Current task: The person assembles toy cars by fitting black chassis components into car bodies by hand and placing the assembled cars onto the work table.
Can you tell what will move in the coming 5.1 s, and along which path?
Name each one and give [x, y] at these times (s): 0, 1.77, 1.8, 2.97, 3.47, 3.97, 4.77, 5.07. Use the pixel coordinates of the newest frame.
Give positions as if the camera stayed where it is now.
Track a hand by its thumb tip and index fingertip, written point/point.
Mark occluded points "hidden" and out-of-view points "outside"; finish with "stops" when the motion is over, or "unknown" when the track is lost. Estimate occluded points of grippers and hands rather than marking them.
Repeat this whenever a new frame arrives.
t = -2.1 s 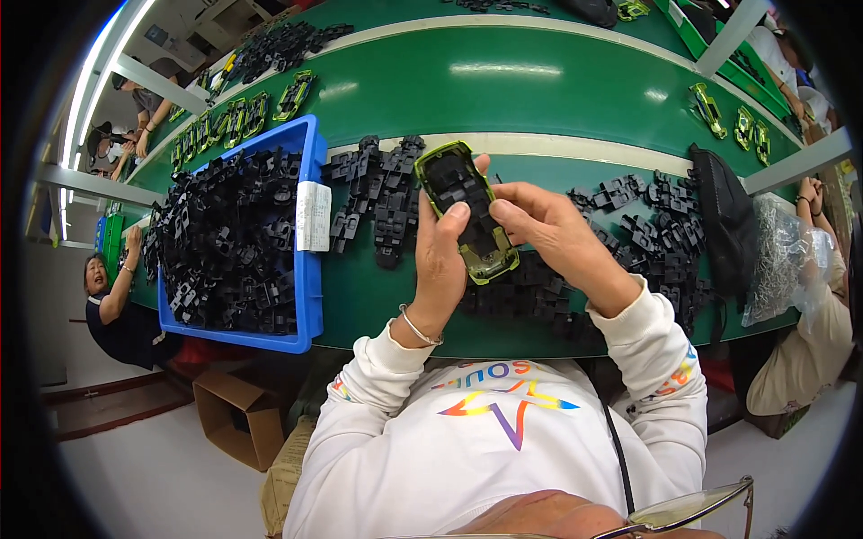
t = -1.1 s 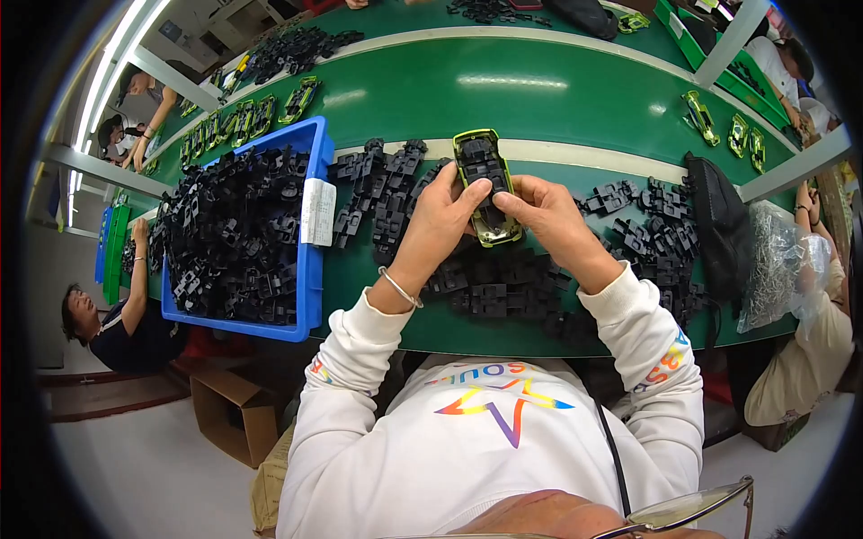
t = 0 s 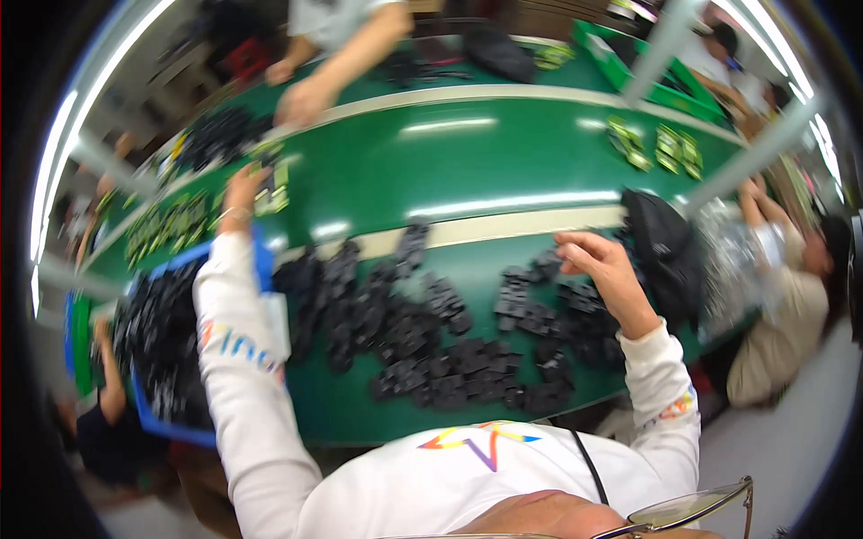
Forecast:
lime green toy car body with black chassis: [271, 185] [216, 218] stops
lime green toy car body: [628, 144] [343, 320] [343, 321] [394, 300] [390, 310] [392, 314] [391, 311] [403, 317]
black plastic chassis component: hidden [419, 232] [420, 233] [393, 310] [391, 316] [388, 317] [387, 312] [397, 313]
left hand: [256, 175]/[247, 168] [297, 335]/[324, 302] [296, 337]/[323, 304] [343, 309]/[381, 280] [341, 314]/[388, 281] [343, 319]/[396, 282] [390, 322]/[382, 275] [404, 329]/[386, 277]
right hand: [563, 245]/[550, 236] [422, 242]/[422, 230] [428, 239]/[432, 229] [418, 348]/[413, 287] [413, 353]/[411, 291] [417, 358]/[406, 297] [433, 340]/[419, 290] [419, 324]/[415, 324]

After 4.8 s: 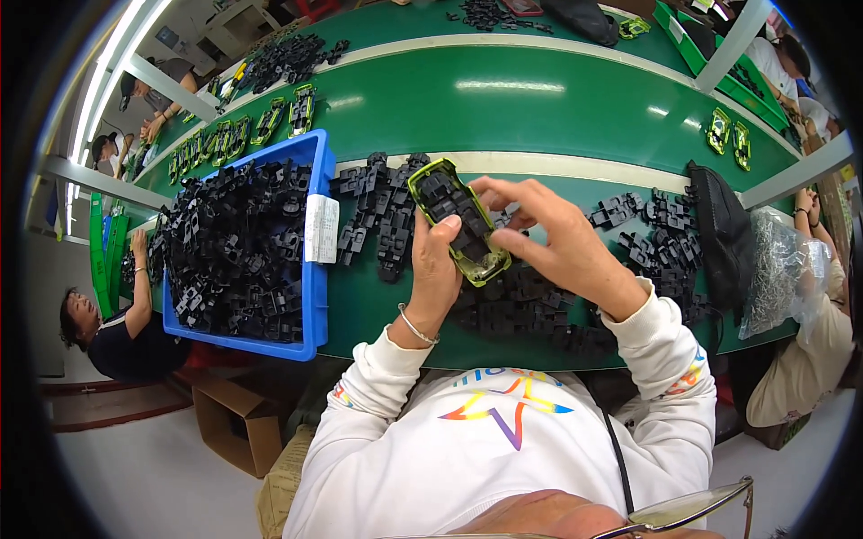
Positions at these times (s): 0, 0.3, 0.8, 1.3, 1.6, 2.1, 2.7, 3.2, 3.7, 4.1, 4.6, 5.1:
lime green toy car body: [457, 221] [469, 228] [485, 213] [503, 198] [472, 150] [306, 109] [304, 127] [298, 114] stops
lime green toy car body: [719, 131] [719, 131] [719, 131] [719, 131] [719, 131] [719, 131] [706, 122] [682, 99] [480, 203] [397, 258] [384, 250] [433, 227]
black plastic chassis component: [454, 216] [465, 217] [481, 204] [500, 189] [470, 141] [308, 105] [306, 123] [298, 111] stops
black plastic chassis component: hidden hidden hidden hidden hidden hidden hidden hidden [495, 164] [503, 168] [529, 171] [455, 215]
left hand: [456, 221]/[455, 180] [469, 228]/[460, 179] [482, 207]/[483, 202] [501, 208]/[498, 192] [473, 162]/[468, 137] [306, 109]/[302, 101] [300, 130]/[292, 130] [414, 106]/[418, 101] [455, 217]/[463, 192] [387, 240]/[416, 218] [382, 222]/[412, 201] [404, 203]/[443, 181]
right hand: [496, 243]/[491, 193] [485, 227]/[480, 233] [495, 231]/[491, 215] [511, 217]/[506, 202] [508, 189]/[504, 168] [609, 176]/[598, 166] [692, 131]/[713, 134] [681, 113]/[688, 116] [509, 249]/[491, 189] [489, 182]/[499, 157] [540, 190]/[550, 159] [475, 247]/[481, 188]

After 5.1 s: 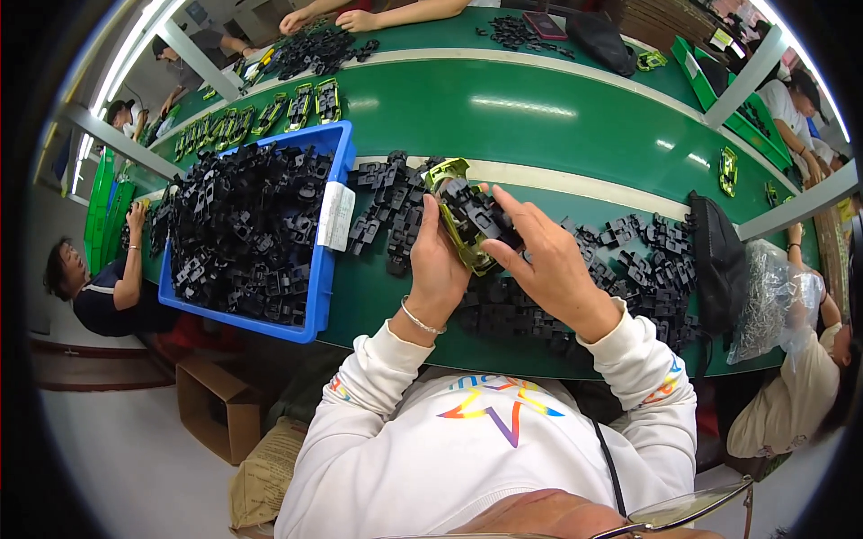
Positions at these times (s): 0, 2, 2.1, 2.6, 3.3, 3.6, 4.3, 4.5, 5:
lime green toy car body: [461, 216] [492, 230] [492, 231] [515, 257] [514, 253] [503, 241] [504, 203] [447, 131] [323, 104]
black plastic chassis component: [476, 213] [485, 220] [486, 220] [512, 244] [514, 243] [499, 227] [504, 195] [449, 124] [324, 102]
left hand: [425, 198]/[464, 182] [488, 226]/[500, 203] [489, 227]/[500, 203] [508, 246]/[498, 193] [514, 236]/[516, 204] [498, 224]/[500, 196] [498, 181]/[494, 163] [449, 112]/[451, 110] [323, 85]/[315, 88]
right hand: [489, 246]/[501, 191] [512, 269]/[502, 212] [511, 270]/[502, 213] [514, 207]/[512, 202] [517, 205]/[510, 211] [527, 222]/[511, 204] [527, 202]/[512, 191] [561, 200]/[545, 189] [664, 211]/[647, 205]

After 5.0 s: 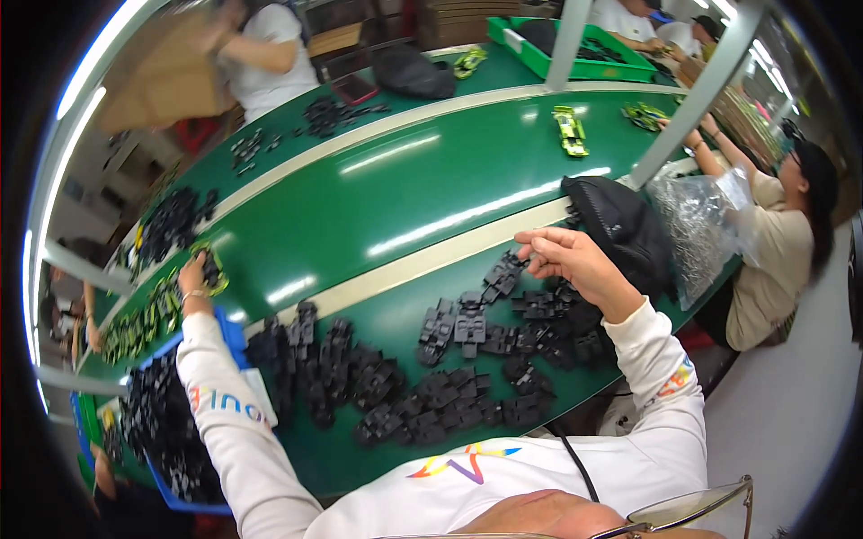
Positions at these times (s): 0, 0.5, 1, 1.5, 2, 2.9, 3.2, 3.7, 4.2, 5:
lime green toy car body: [209, 268] [235, 269] [220, 280] [199, 304] stops
lime green toy car body: [570, 131] [585, 133] [558, 124] [362, 336] [327, 395] [338, 387] [339, 391] [334, 390] [339, 383] [340, 393]
black plastic chassis component: [209, 265] [235, 268] [219, 279] [199, 303] stops
black plastic chassis component: [436, 331] [436, 331] [436, 331] [436, 331] [436, 331] [367, 352] [352, 363] [342, 368] [347, 364] [346, 372]
left hand: [201, 251]/[197, 254] [228, 267]/[218, 274] [217, 251]/[209, 252] [349, 328]/[355, 301] [299, 377]/[324, 349] [309, 361]/[337, 329] [311, 363]/[340, 336] [309, 367]/[340, 335] [311, 364]/[345, 330] [314, 374]/[357, 340]
right hand: [537, 240]/[520, 239] [577, 137]/[588, 135] [559, 138]/[570, 133] [404, 349]/[373, 299] [467, 323]/[446, 298] [393, 376]/[385, 326] [369, 387]/[364, 346] [363, 393]/[359, 355] [362, 391]/[362, 352] [383, 402]/[357, 361]

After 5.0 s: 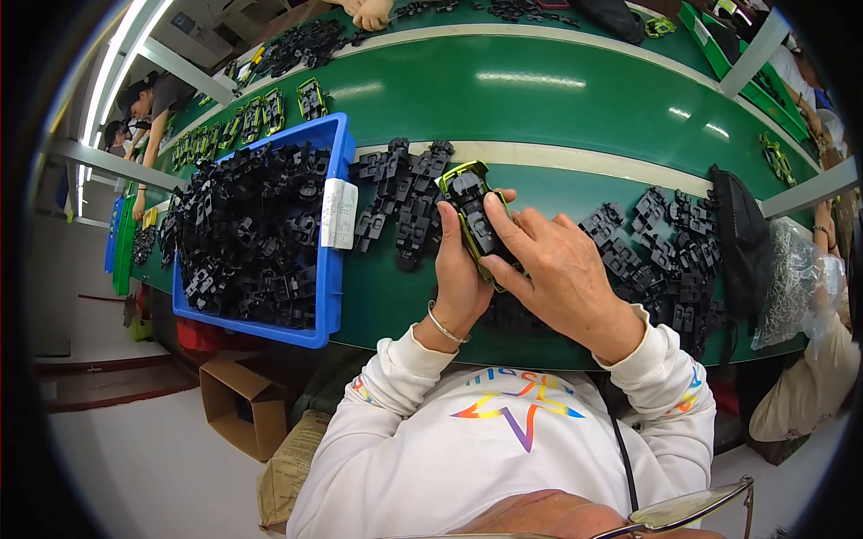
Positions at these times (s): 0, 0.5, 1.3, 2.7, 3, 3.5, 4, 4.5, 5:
lime green toy car body: [479, 222] [487, 223] [501, 231] [535, 233] [538, 232] [537, 231] [534, 227] [553, 219] [507, 122]
black plastic chassis component: [477, 213] [483, 210] [495, 216] [538, 221] [541, 220] [539, 219] [536, 213] [553, 206] [507, 117]
left hand: [434, 204]/[496, 191] [494, 216]/[504, 188] [495, 213]/[514, 185] [542, 229]/[543, 223] [545, 224]/[546, 223] [542, 223]/[546, 217] [525, 215]/[541, 211] [541, 225]/[550, 209] [495, 119]/[506, 124]
right hand: [499, 263]/[497, 206] [513, 264]/[499, 210] [522, 269]/[512, 211] [552, 185]/[547, 188] [554, 179]/[547, 186] [548, 185]/[535, 192] [537, 210]/[528, 205] [551, 201]/[540, 201] [615, 174]/[597, 162]

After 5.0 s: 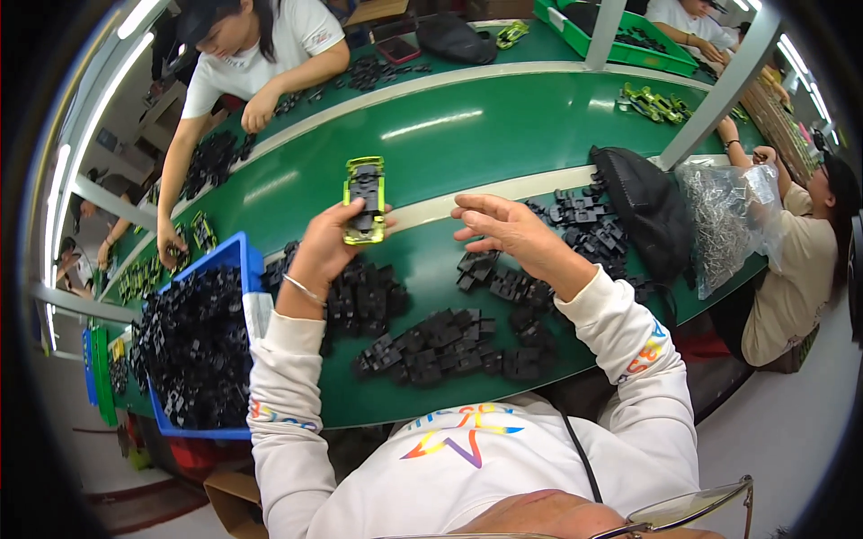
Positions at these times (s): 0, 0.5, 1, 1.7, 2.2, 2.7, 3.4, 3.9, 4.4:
lime green toy car body: [364, 201] [290, 178] [288, 176] [270, 179] stops
black plastic chassis component: [364, 195] [290, 173] [286, 172] [269, 176] stops
black plastic chassis component: hidden hidden [576, 214] [578, 208] [571, 204] [455, 234] [465, 249] stops
lime green toy car body: [642, 105] [642, 105] [642, 105] [642, 105] [642, 105] [642, 105] [642, 105] [621, 99] [542, 108]
lime green toy car body: [661, 105] [661, 105] [661, 105] [661, 105] [661, 105] [661, 105] [661, 105] [645, 102] [569, 99]
left hand: [358, 199]/[375, 197] [285, 175]/[285, 176] [289, 177]/[285, 185] [316, 255]/[302, 230] [272, 252]/[266, 235] [345, 286]/[344, 260] [430, 297]/[428, 274] [389, 283]/[394, 270] [408, 277]/[415, 263]
right hand: [468, 210]/[461, 201] [600, 179]/[595, 169] [591, 232]/[578, 198] [597, 220]/[584, 195] [588, 201]/[580, 181] [472, 229]/[467, 216] [583, 124]/[583, 114] [629, 118]/[635, 107] [566, 130]/[571, 121]

